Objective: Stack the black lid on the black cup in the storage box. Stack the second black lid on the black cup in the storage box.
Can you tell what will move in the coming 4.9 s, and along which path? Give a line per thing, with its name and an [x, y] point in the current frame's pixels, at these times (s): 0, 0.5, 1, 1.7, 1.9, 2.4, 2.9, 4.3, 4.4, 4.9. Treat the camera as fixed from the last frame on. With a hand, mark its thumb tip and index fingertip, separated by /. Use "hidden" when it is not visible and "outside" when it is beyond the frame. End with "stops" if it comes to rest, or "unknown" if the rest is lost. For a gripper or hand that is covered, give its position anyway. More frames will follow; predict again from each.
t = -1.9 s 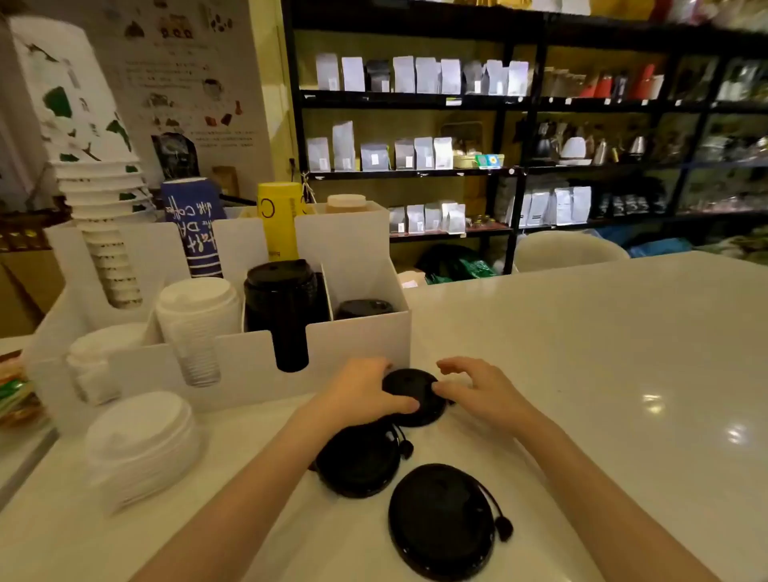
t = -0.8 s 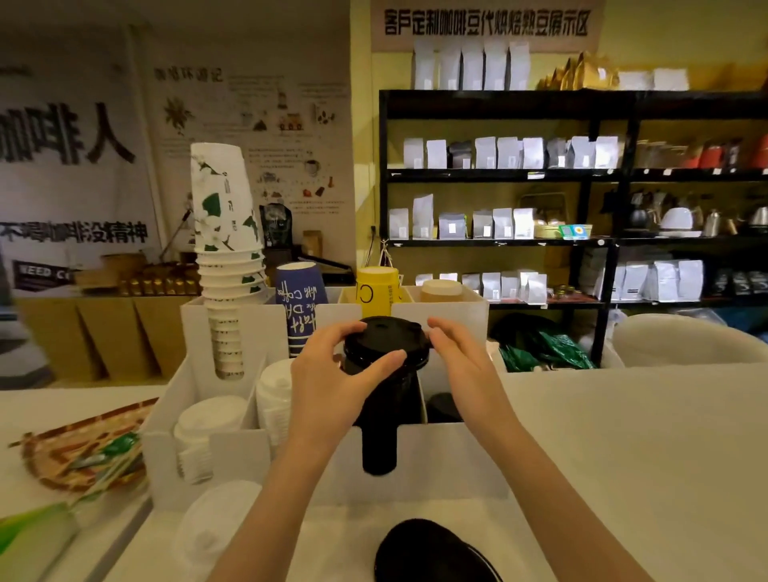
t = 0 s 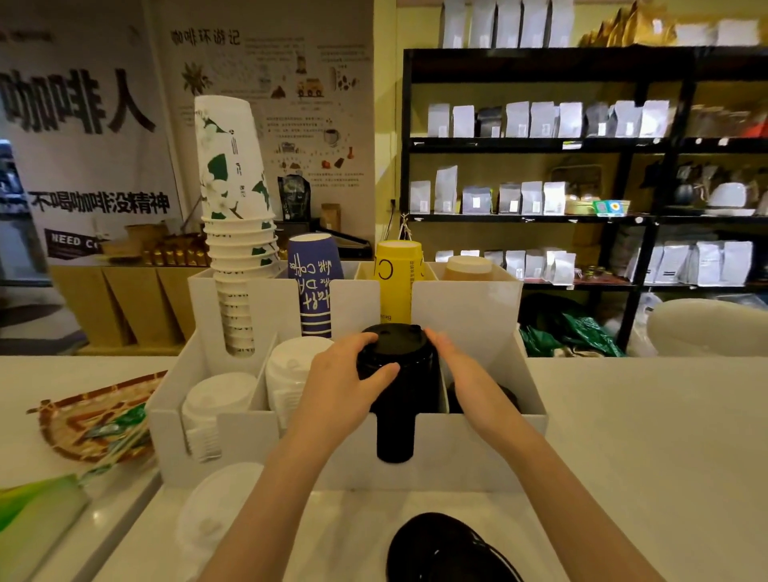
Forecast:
black plastic cup lid: [463, 568] [463, 568] [463, 568] [461, 560] [457, 536] [420, 381] [394, 330] [391, 339] stops
left hand: [397, 355]/[381, 318] [404, 364]/[386, 323] [504, 565]/[478, 454] outside/[461, 544] outside/[456, 528] [450, 443]/[407, 366] [412, 351]/[375, 312] [449, 385]/[435, 333] [479, 411]/[470, 359] outside
right hand: [437, 333]/[425, 316] [438, 339]/[427, 321] [509, 483]/[504, 417] [531, 580]/[501, 566] [529, 556]/[493, 530] [477, 376]/[457, 356] [442, 325]/[433, 303] [494, 456]/[497, 392] [529, 500]/[530, 428] outside

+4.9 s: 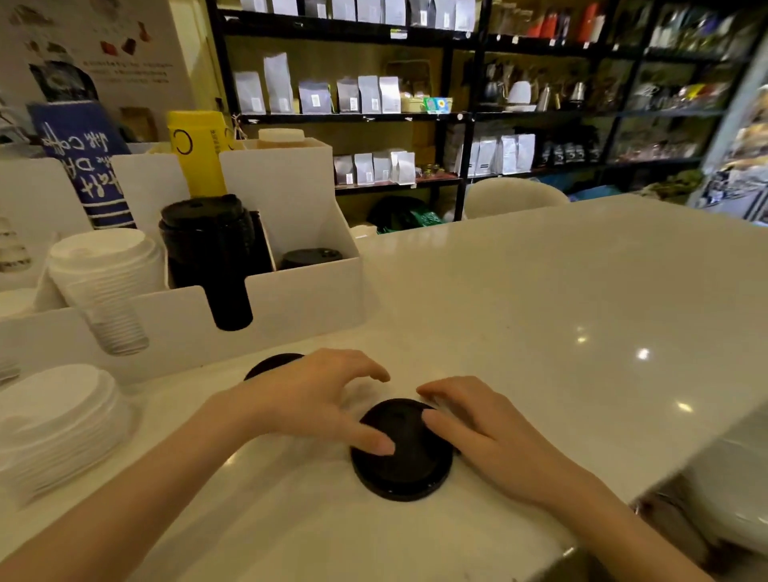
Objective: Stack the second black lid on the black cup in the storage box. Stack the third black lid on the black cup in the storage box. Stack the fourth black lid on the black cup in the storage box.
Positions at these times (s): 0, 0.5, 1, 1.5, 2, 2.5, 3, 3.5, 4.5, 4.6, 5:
black plastic cup lid: [402, 448] [400, 424] [315, 280] [203, 190] [198, 203] [200, 203] [201, 202] [195, 202] stops
black plastic cup lid: [275, 368] [275, 368] [275, 368] [275, 368] [275, 368] [275, 368] [275, 368] [275, 368] [269, 370] [261, 349] [200, 215]
left hand: [398, 444]/[402, 373] [404, 471]/[409, 384] [320, 311]/[305, 242] [208, 195]/[172, 148] [204, 206]/[176, 176] [200, 207]/[186, 188] [201, 209]/[190, 189] [236, 231]/[214, 197] [284, 404]/[261, 338] [276, 381]/[250, 316] [215, 245]/[181, 186]
right hand: [422, 409]/[408, 386] [433, 377]/[408, 389] [358, 234]/[327, 249] [253, 155]/[223, 145] [233, 174]/[210, 174] [239, 184]/[211, 184] [211, 203]/[209, 183] [287, 328]/[290, 270] [305, 366]/[288, 350] [298, 344]/[282, 324] [250, 211]/[241, 191]

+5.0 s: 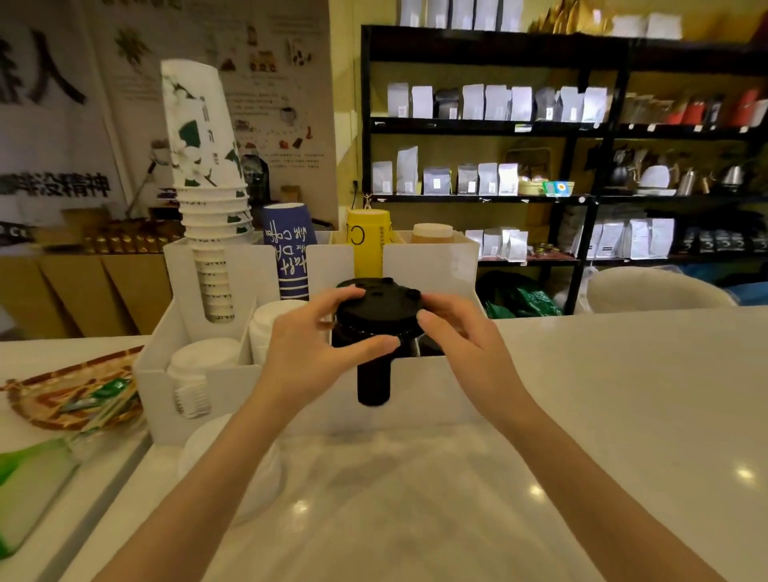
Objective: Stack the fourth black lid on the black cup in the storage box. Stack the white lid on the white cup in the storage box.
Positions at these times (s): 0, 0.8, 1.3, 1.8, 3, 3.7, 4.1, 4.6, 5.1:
black plastic cup lid: [380, 308] [370, 286] stops
stack of white cup lids: [226, 466] [226, 466] [226, 466] [226, 466] [220, 437] [195, 312] [212, 327] [213, 344] [212, 344]
left hand: [398, 342]/[370, 283] [379, 294]/[359, 262] [371, 300]/[355, 269] [349, 336]/[337, 289] [234, 488]/[190, 385] [208, 340]/[163, 278] [219, 344]/[179, 296] [215, 362]/[189, 306] [206, 391]/[191, 310]
right hand: [422, 309]/[414, 289] [409, 273]/[379, 274] [408, 278]/[383, 291] [392, 270]/[397, 247] [256, 404]/[235, 396] [207, 282]/[204, 283] [220, 297]/[219, 300] [216, 306]/[228, 314] [213, 320]/[230, 321]

